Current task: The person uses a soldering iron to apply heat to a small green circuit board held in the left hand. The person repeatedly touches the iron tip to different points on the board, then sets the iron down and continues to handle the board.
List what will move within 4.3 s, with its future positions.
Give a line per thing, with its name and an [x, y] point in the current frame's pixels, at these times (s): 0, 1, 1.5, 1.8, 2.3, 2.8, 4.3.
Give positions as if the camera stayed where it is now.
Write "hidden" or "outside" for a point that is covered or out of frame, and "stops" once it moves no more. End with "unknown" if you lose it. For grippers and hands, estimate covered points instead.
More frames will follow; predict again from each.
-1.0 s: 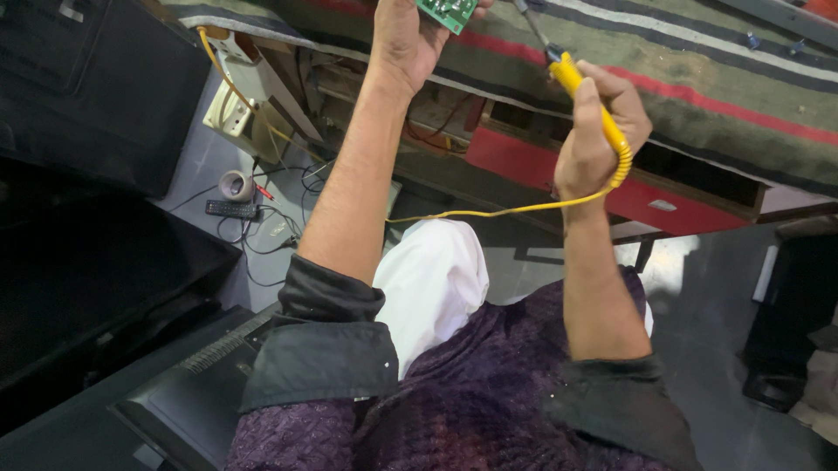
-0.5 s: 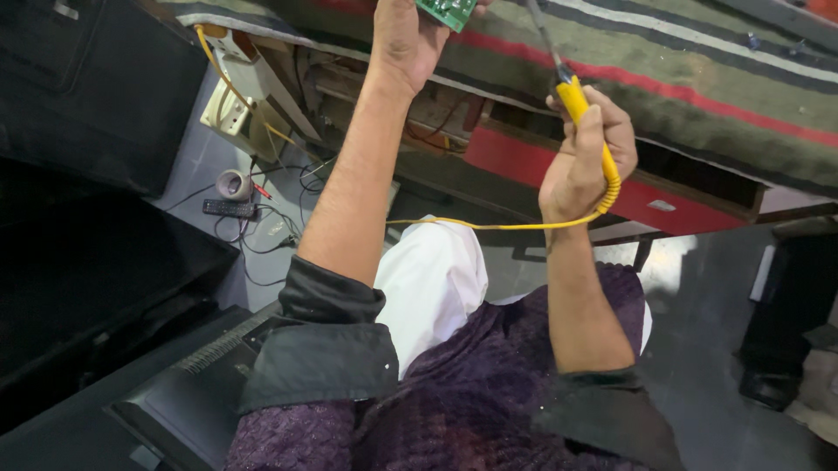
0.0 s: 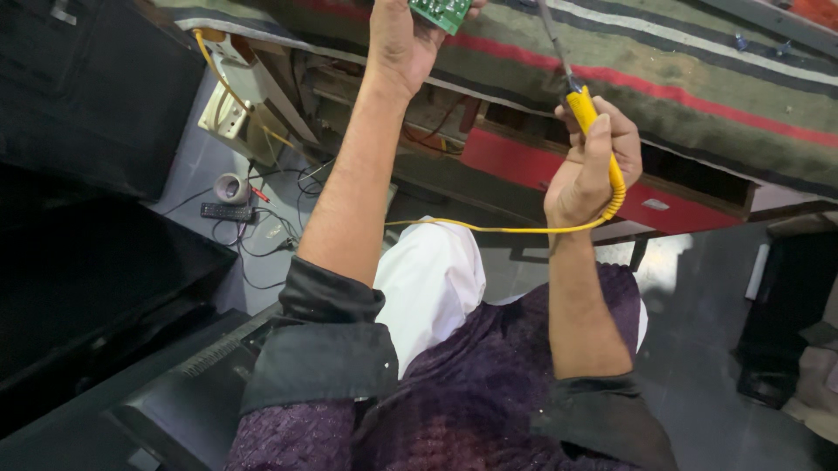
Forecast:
small green circuit board: [441, 13] hidden hidden [229, 206] [257, 192] [298, 219] [632, 107]
yellow soldering iron: [581, 107] hidden hidden hidden [372, 7] stops

